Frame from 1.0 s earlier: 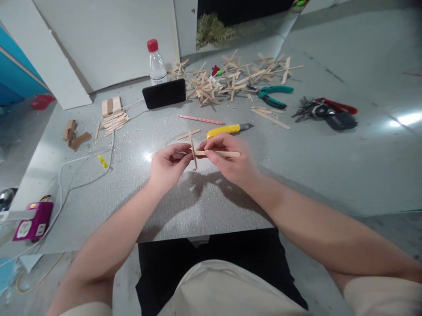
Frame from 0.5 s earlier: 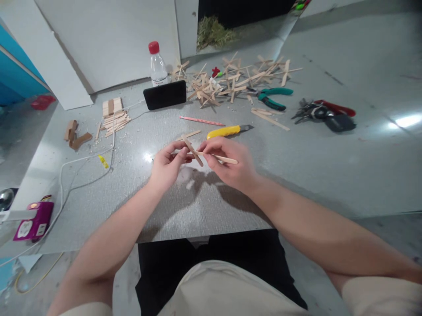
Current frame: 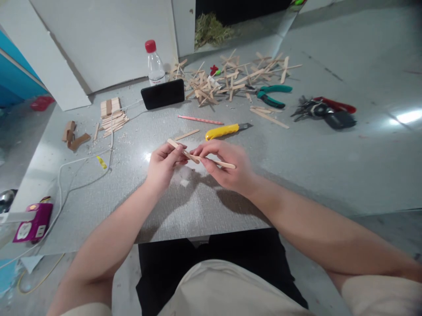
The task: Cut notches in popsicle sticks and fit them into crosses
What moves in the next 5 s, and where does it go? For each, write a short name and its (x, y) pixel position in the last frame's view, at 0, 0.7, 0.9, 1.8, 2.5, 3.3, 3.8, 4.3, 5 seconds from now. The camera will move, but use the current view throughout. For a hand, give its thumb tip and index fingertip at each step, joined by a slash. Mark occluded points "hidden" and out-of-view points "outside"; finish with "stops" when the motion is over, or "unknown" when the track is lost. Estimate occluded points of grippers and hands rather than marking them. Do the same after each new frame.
flat popsicle stick: (216, 162) (222, 155) (226, 149) (235, 149) (232, 149) (226, 150) (224, 152) (235, 148) (220, 147)
notched popsicle stick: (184, 152) (187, 149) (187, 147) (206, 158) (206, 161) (205, 169) (199, 166) (195, 156) (192, 155)
left hand: (184, 145)/(185, 149) (186, 149)/(188, 151) (183, 149)/(188, 147) (204, 165)/(205, 164) (207, 169)/(204, 173) (211, 179)/(210, 185) (204, 164)/(200, 169) (198, 158)/(193, 160) (196, 159)/(192, 152)
right hand: (202, 160)/(200, 161) (205, 153)/(209, 154) (207, 146)/(213, 146) (217, 145)/(221, 146) (219, 142)/(218, 144) (213, 144)/(211, 150) (211, 146)/(207, 152) (227, 145)/(220, 146) (230, 150)/(213, 146)

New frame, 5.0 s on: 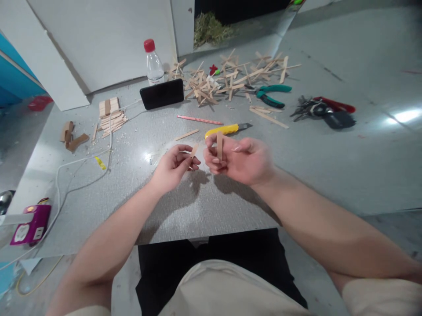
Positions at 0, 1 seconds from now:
notched popsicle stick: (192, 155) (203, 175)
left hand: (196, 160)/(191, 153) (197, 168)/(192, 172)
right hand: (230, 151)/(213, 147) (207, 159)/(208, 157)

